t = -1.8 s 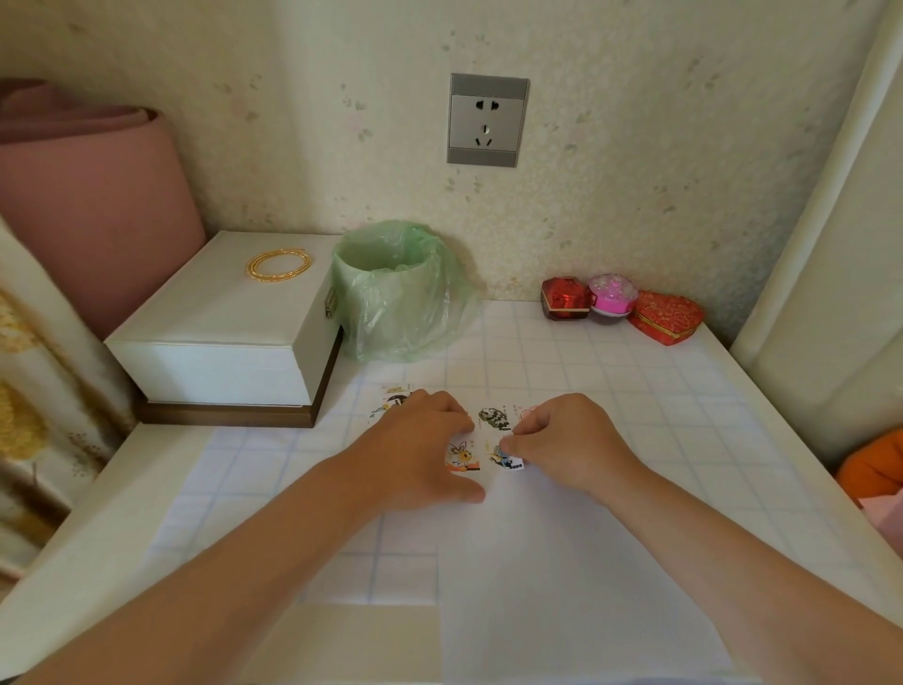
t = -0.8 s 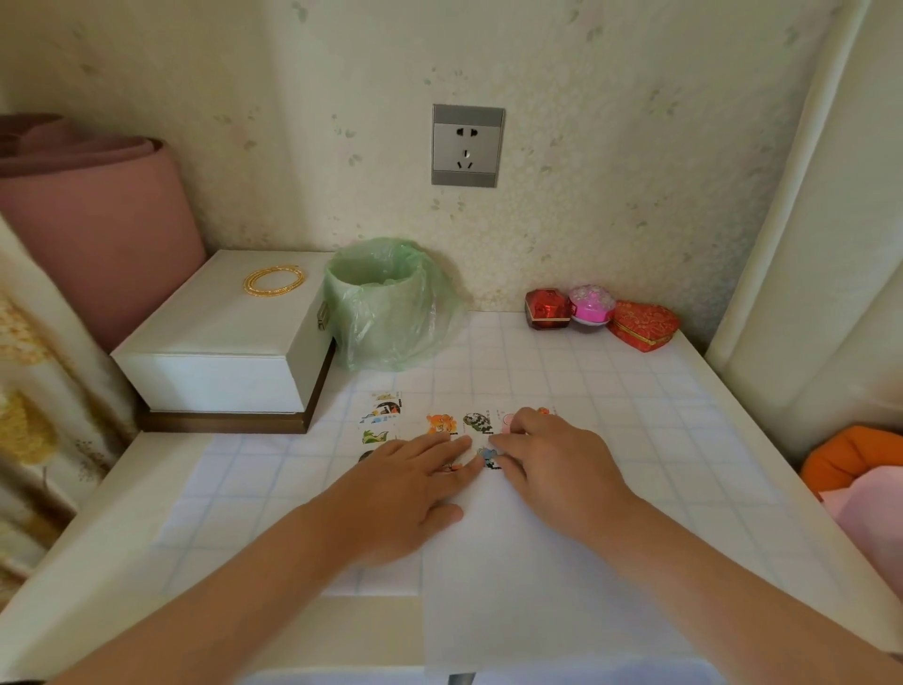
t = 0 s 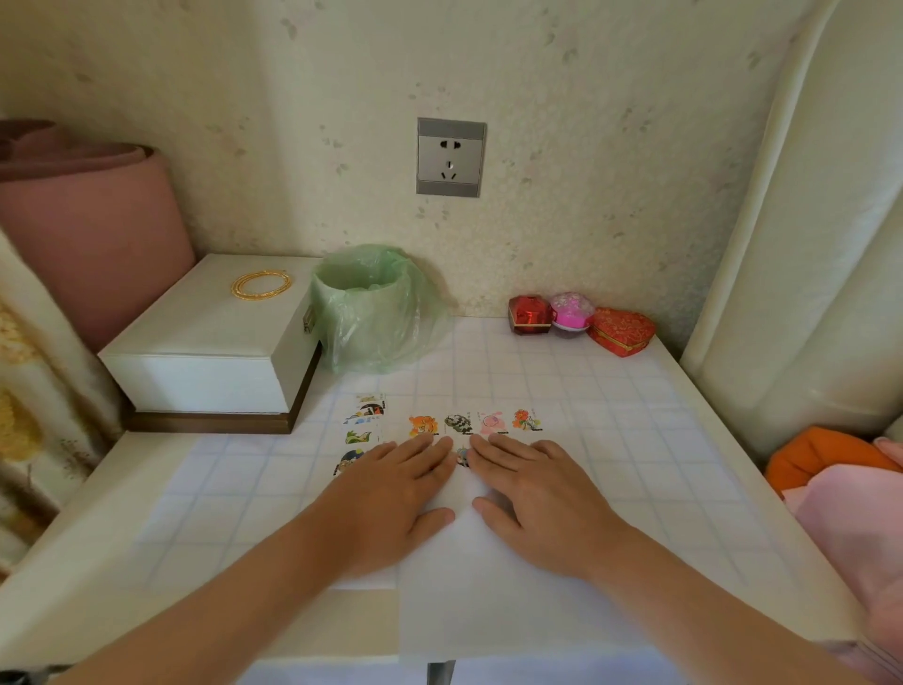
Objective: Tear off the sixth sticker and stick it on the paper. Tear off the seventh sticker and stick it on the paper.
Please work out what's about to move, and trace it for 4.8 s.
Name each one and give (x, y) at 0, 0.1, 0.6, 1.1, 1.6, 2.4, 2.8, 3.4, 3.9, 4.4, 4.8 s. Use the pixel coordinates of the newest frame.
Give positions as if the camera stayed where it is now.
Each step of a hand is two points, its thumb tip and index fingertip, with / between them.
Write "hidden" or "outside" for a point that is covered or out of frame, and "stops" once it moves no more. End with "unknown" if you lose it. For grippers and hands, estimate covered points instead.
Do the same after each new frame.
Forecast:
left hand: (450, 499)/(443, 465) (444, 497)/(444, 462) (472, 504)/(472, 435) (468, 507)/(466, 442) (463, 506)/(463, 445) (457, 506)/(451, 458) (433, 508)/(431, 475) (395, 497)/(383, 476) (401, 528)/(397, 490) (382, 456)/(389, 418) (347, 471)/(348, 433)
right hand: (478, 495)/(467, 448) (478, 495)/(465, 445) (477, 498)/(468, 455) (478, 492)/(481, 443) (487, 485)/(491, 453) (489, 488)/(470, 476) (492, 488)/(484, 479) (446, 487)/(429, 454) (450, 501)/(423, 488) (425, 458)/(408, 452) (336, 465)/(339, 439)

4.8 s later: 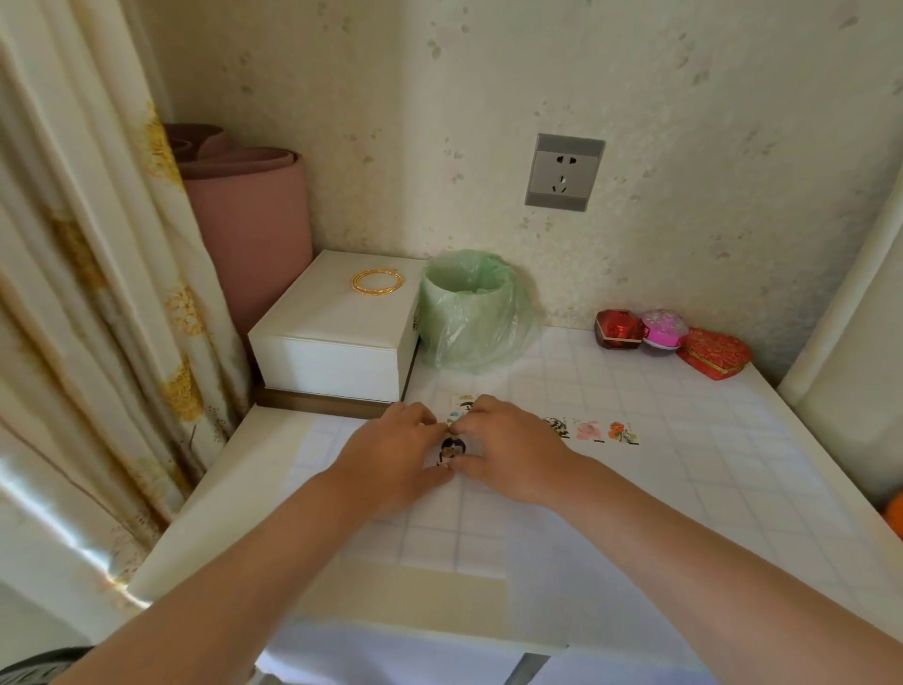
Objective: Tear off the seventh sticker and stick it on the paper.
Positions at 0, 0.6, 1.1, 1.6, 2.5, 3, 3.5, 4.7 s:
dark blue penguin sticker: (451, 449) (468, 429) (511, 396) (535, 411) (543, 410) (533, 399) stops
left hand: (458, 463)/(454, 427) (460, 427)/(449, 418) (511, 392)/(497, 393) (540, 392)/(539, 381) (545, 393)/(547, 391) (542, 384)/(547, 384) stops
right hand: (447, 456)/(446, 432) (456, 457)/(453, 411) (526, 391)/(521, 399) (542, 394)/(545, 396) (555, 393)/(557, 396) (554, 384)/(546, 394) (556, 381)/(546, 392) (558, 385)/(554, 400)

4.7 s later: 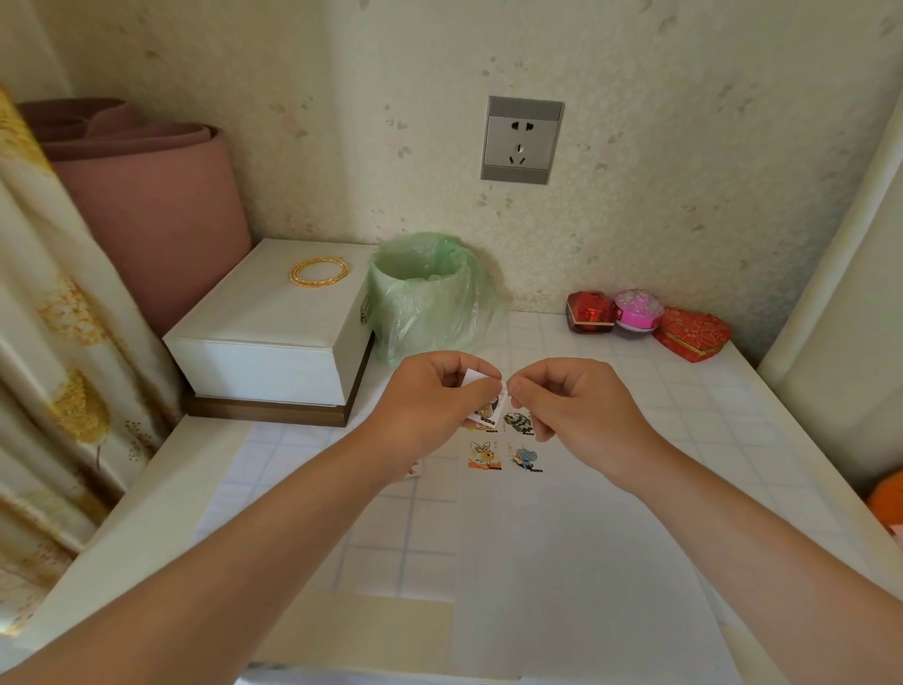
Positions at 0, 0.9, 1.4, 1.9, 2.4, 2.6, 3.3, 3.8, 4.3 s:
dark blue penguin sticker: (485, 400) (487, 399) (487, 397) (486, 395) (491, 398) (492, 399) (509, 395) (508, 395) (485, 373)
left hand: (494, 383)/(500, 378) (497, 387)/(503, 382) (496, 386)/(504, 381) (497, 384)/(502, 377) (502, 386)/(507, 381) (503, 386)/(509, 380) (506, 381)/(513, 384) (507, 387)/(508, 396) (485, 376)/(488, 384)
right hand: (512, 382)/(508, 399) (516, 386)/(509, 403) (516, 387)/(509, 402) (512, 381)/(506, 399) (524, 385)/(510, 403) (525, 388)/(509, 404) (520, 378)/(512, 392) (518, 382)/(507, 395) (494, 369)/(493, 370)

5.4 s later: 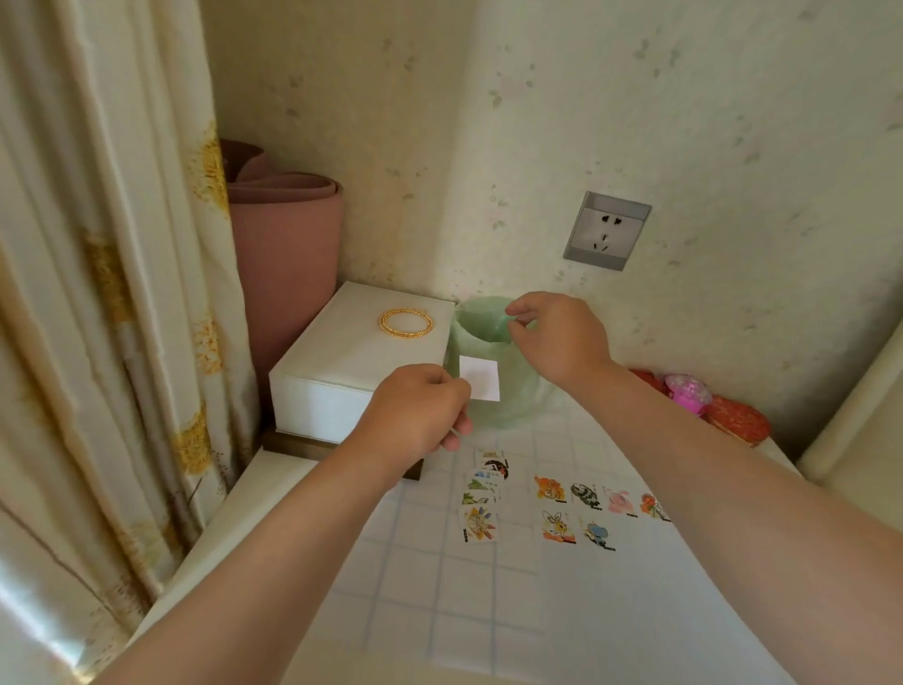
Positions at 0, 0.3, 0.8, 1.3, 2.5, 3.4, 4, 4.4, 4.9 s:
dark blue penguin sticker: (480, 379) (518, 408) (595, 449) (617, 462) (644, 538) stops
left hand: (453, 394)/(465, 407) (496, 425)/(507, 437) (562, 434)/(566, 459) (595, 454)/(608, 475) (628, 568)/(612, 504) (623, 564)/(633, 533) (622, 587)/(635, 555) (626, 595)/(611, 555) (668, 612)/(637, 531)
right hand: (518, 321)/(507, 311) (541, 421)/(528, 393) (604, 445)/(606, 447) (633, 461)/(628, 464) (643, 530)/(656, 535) (636, 535)/(648, 540) (661, 559)/(652, 551) (670, 574)/(663, 565) (668, 588)/(644, 550)

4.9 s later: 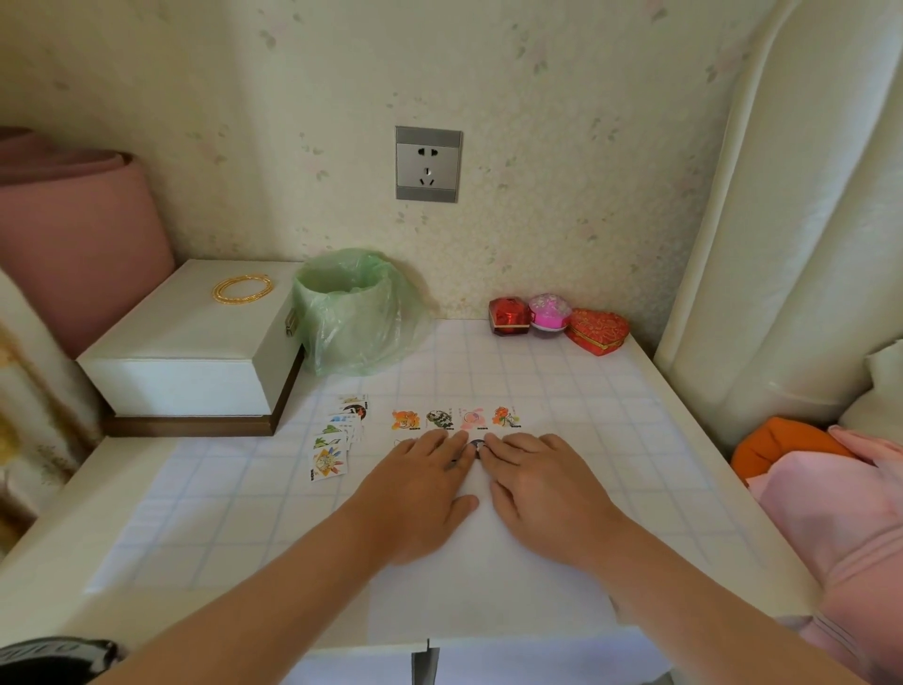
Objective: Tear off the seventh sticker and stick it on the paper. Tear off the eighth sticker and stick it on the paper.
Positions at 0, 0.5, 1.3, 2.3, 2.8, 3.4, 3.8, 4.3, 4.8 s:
yellow-orange cartoon animal sticker: (327, 462) (327, 462) (327, 462) (327, 462) (327, 462) (327, 462) (327, 462) (325, 456) (333, 421)
left hand: (476, 498)/(477, 439) (458, 479)/(465, 465) (463, 478)/(460, 456) (463, 483)/(464, 452) (471, 495)/(470, 432) (452, 460)/(458, 409) (331, 447)/(354, 419) (319, 469)/(326, 438) (318, 420)/(315, 419)
right hand: (496, 481)/(487, 455) (494, 490)/(481, 453) (497, 481)/(486, 449) (496, 424)/(489, 431) (495, 467)/(490, 449) (478, 434)/(467, 436) (358, 437)/(350, 425) (322, 470)/(327, 435) (353, 416)/(346, 417)

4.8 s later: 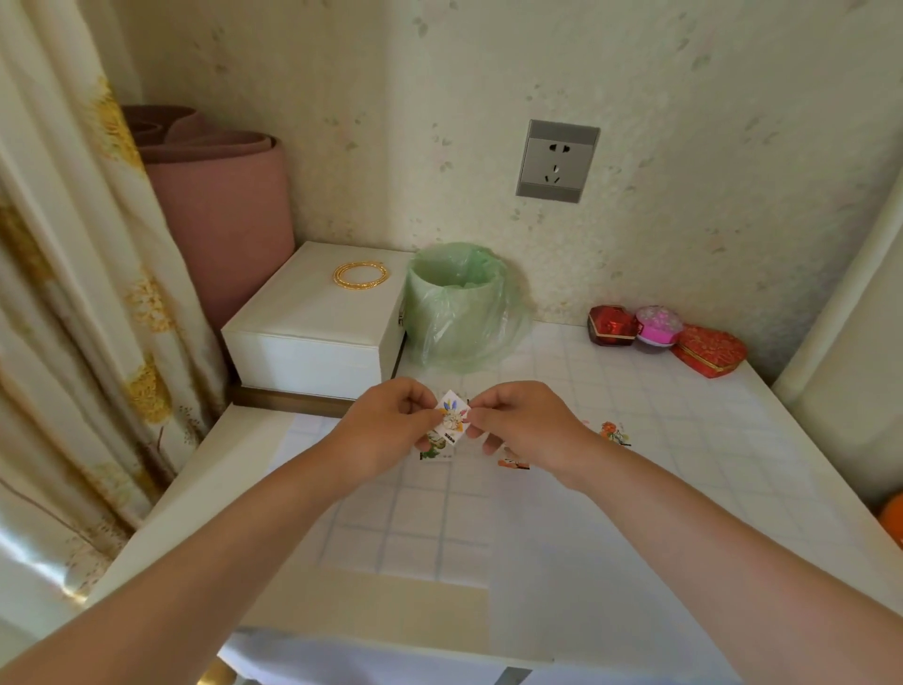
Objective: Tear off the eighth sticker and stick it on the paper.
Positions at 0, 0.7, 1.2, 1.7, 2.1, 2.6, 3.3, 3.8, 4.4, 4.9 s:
yellow-orange cartoon animal sticker: (451, 417) (506, 405) (507, 402) (502, 389) (502, 395) (499, 389) (495, 392) (494, 391) (503, 395) (502, 385)
left hand: (437, 414)/(434, 413) (511, 385)/(507, 392) (508, 381)/(509, 388) (507, 373)/(507, 378) (513, 379)/(515, 384) (513, 373)/(515, 378) (511, 380)/(514, 383) (508, 379)/(513, 383) (518, 382)/(523, 386) (513, 369)/(519, 379)
right hand: (471, 414)/(463, 414) (515, 384)/(516, 386) (521, 374)/(517, 376) (523, 368)/(514, 382) (522, 376)/(517, 387) (524, 376)/(518, 387) (526, 380)/(517, 390) (523, 378)/(512, 386) (529, 388)/(521, 405) (530, 371)/(519, 393)

